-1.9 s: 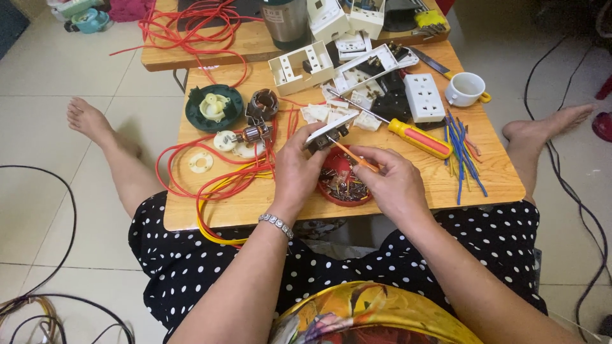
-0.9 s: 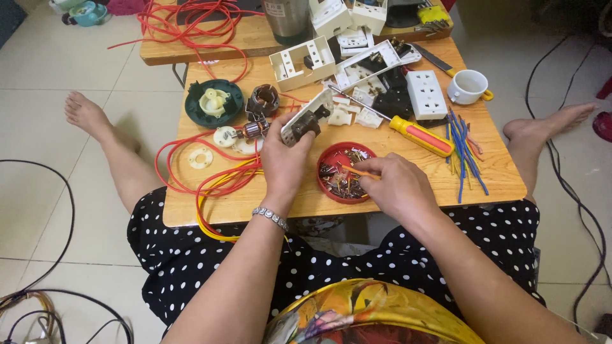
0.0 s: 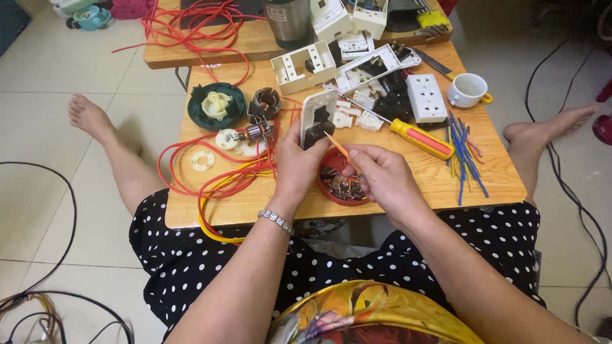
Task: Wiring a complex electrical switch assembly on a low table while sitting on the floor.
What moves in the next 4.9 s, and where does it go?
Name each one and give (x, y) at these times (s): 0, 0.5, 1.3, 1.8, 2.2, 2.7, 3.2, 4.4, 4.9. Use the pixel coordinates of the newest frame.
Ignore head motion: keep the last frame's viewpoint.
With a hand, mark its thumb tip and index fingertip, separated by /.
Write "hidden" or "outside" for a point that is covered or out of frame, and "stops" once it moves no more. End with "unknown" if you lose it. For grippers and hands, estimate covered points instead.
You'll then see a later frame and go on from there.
white switch plate: (318, 117) (328, 118) (331, 120) stops
small orange screwdriver: (343, 152) (352, 158) (346, 151) (349, 151) (348, 152) (346, 151) (347, 154) (347, 154) (356, 157)
right hand: (355, 154)/(346, 150) (358, 153)/(348, 149) (353, 162)/(352, 155) (351, 167)/(353, 150) (349, 168)/(352, 151) (354, 160)/(349, 152) (352, 167)/(350, 161) (354, 169)/(351, 155) (354, 174)/(352, 153)

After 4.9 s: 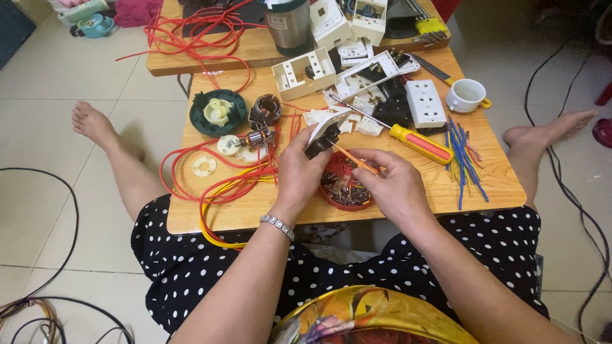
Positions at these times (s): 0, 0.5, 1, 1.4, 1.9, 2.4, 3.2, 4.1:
white switch plate: (329, 126) (329, 128) (332, 130) (337, 134) (336, 134) (333, 133) (290, 132) (294, 134)
small orange screwdriver: (356, 160) (355, 159) (358, 159) (363, 164) (365, 162) (363, 164) (360, 176) (361, 166)
dark socket terminal block: (321, 143) (321, 144) (324, 144) (329, 146) (329, 145) (328, 144) (297, 137) (301, 140)
left hand: (331, 153)/(324, 127) (331, 155)/(325, 127) (330, 153)/(327, 126) (333, 154)/(334, 125) (332, 154)/(333, 125) (330, 153)/(332, 124) (305, 136)/(295, 131) (309, 141)/(299, 136)
right hand: (354, 177)/(352, 156) (357, 176)/(354, 158) (361, 173)/(357, 158) (365, 177)/(363, 161) (365, 175)/(364, 161) (366, 177)/(363, 163) (373, 189)/(368, 179) (369, 177)/(364, 168)

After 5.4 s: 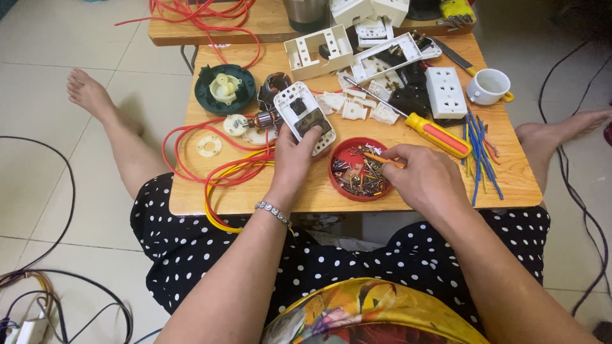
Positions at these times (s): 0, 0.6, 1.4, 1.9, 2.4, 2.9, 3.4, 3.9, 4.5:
small orange screwdriver: (382, 160) (380, 163) (379, 157) (380, 158) (403, 135) (404, 141) (406, 146) (407, 151) hidden
right hand: (389, 170)/(385, 162) (388, 173)/(384, 165) (385, 168)/(380, 160) (385, 169)/(379, 161) (408, 151)/(412, 143) (398, 157)/(398, 150) (403, 170)/(402, 160) (408, 168)/(414, 151) (388, 164)/(393, 157)

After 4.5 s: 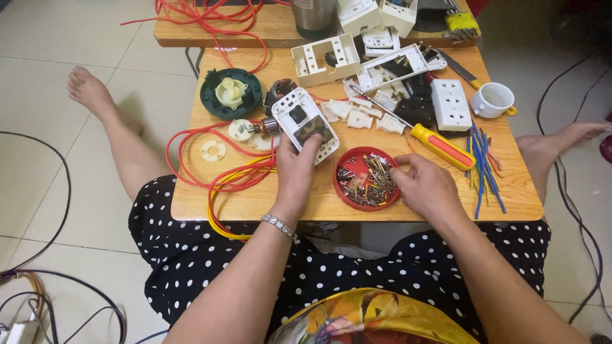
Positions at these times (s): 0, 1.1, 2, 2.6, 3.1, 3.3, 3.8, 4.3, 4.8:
white switch plate: (305, 125) (309, 126) (351, 146) (356, 157) (345, 152) (342, 151) (341, 151) (340, 146) (336, 143)
red round dish of screws: (367, 178) (334, 111) (329, 117) stops
dark socket terminal block: (313, 132) (314, 132) (361, 159) (367, 152) (381, 150) (384, 159) (381, 164) stops
small brass contact: hidden hidden hidden hidden (353, 160) (351, 159) (349, 160) (378, 136) (358, 171)
left hand: (323, 135)/(312, 128) (318, 133)/(310, 130) (364, 154)/(349, 145) (339, 146)/(343, 147) (347, 145)/(344, 143) (343, 147)/(343, 142) (332, 140)/(337, 139) (330, 147)/(331, 137) (322, 144)/(327, 134)
right hand: (391, 174)/(396, 167) (352, 122)/(365, 119) (358, 182)/(368, 143) (362, 171)/(372, 143) (398, 141)/(382, 149) (402, 146)/(390, 166) (357, 163)/(367, 150) (391, 150)/(391, 149) (382, 160)/(381, 158)

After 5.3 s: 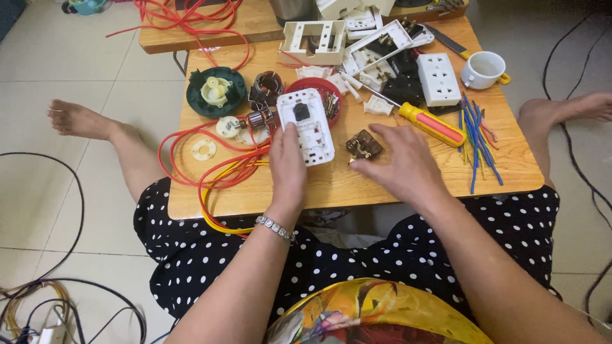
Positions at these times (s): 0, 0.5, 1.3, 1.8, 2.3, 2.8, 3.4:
white switch plate: (306, 127) (309, 96) (320, 86) (317, 89) stops
dark socket terminal block: (363, 146) (376, 140) (371, 134) (367, 137) (361, 137) (364, 141) (356, 140)
left hand: (290, 119)/(293, 121) (311, 106)/(287, 98) (336, 90)/(300, 72) (345, 125)/(333, 107) (353, 166)/(348, 132) (372, 173)/(351, 133) (361, 161)/(355, 131)
right hand: (352, 165)/(370, 129) (358, 160)/(373, 128) (356, 158)/(370, 126) (356, 158)/(369, 126) (362, 148)/(378, 131) (377, 142)/(377, 135) (371, 146)/(370, 140)

